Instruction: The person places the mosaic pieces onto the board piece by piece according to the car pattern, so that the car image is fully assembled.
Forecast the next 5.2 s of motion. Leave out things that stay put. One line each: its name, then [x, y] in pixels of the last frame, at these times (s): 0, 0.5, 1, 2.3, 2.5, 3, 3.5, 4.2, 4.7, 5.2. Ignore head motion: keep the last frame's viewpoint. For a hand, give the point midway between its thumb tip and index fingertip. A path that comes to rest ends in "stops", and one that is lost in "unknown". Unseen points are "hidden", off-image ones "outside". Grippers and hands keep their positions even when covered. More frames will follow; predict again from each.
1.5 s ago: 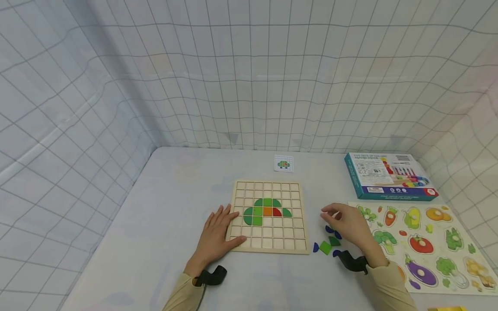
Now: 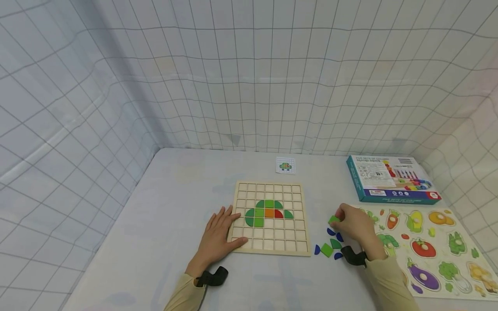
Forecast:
light green square tile: [334, 220] [326, 213] [288, 217] [269, 223] stops
right hand: [325, 224] [315, 214] [281, 219] [261, 221] [262, 222] [262, 223] [282, 218] [317, 236] [316, 246] [318, 248]

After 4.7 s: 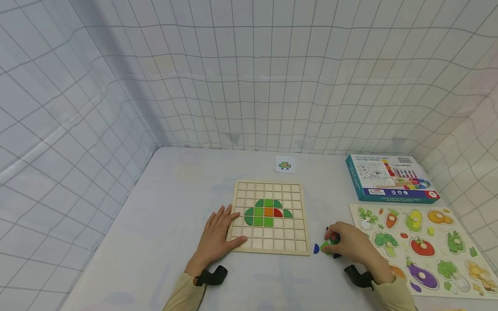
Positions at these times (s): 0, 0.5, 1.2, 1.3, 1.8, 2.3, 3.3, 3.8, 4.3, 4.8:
light green square tile: [326, 246] [328, 245] [327, 243] [327, 244] [312, 228] [282, 223] stops
right hand: [316, 245] [317, 247] [316, 244] [317, 244] [302, 229] [275, 222] [271, 222] [274, 225] [312, 225] [325, 242]

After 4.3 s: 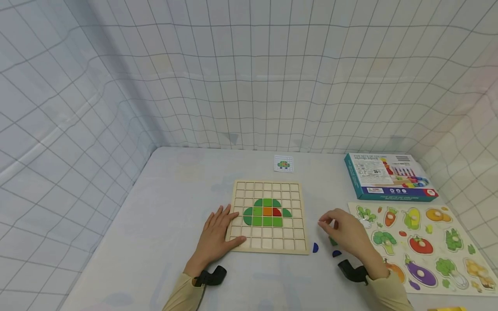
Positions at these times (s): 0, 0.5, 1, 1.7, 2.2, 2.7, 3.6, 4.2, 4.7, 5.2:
dark green quarter-circle tile: [333, 242] [334, 239] [333, 240] [327, 228] [302, 224] [289, 222] stops
right hand: [310, 225] [324, 241] [324, 243] [316, 231] [293, 225] [283, 221] [281, 221] [281, 223] [291, 220] [322, 219]

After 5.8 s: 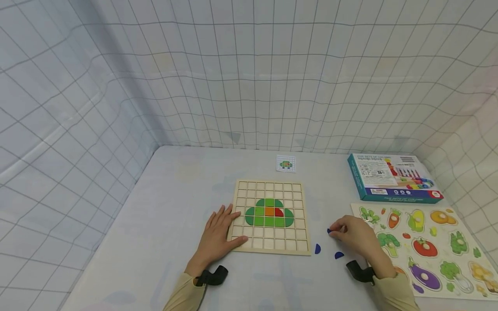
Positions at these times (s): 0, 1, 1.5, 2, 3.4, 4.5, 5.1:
blue semicircle tile: [330, 231] [328, 232] [329, 233] [321, 223] [258, 229] stops
right hand: [322, 232] [318, 234] [319, 234] [309, 224] [250, 230] stops

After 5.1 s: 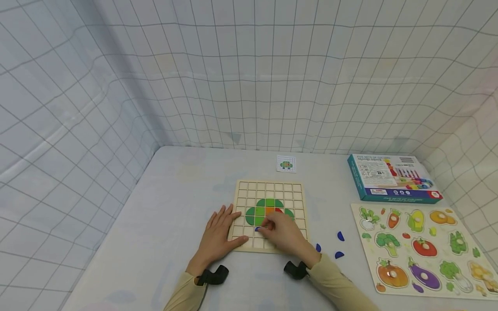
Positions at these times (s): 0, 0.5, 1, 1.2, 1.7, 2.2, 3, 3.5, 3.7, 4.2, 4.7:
blue semicircle tile: [340, 236] [340, 236] [340, 235] [340, 234] [336, 231] [333, 231] [297, 226] [264, 231] [260, 233] stops
right hand: [253, 230] [298, 224] [333, 233] [333, 236] [327, 235] [325, 235] [288, 230] [258, 233] [253, 234] stops

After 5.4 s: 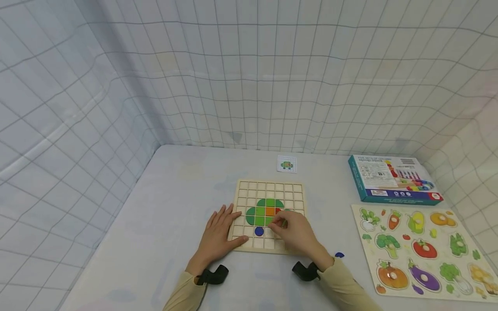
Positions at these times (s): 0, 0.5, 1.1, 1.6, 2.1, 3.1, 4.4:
blue semicircle tile: [318, 249] [318, 249] [318, 248] [318, 247] [323, 243] [321, 242] [291, 228]
right hand: [263, 227] [306, 222] [309, 245] [308, 249] [312, 243] [314, 244] [283, 229]

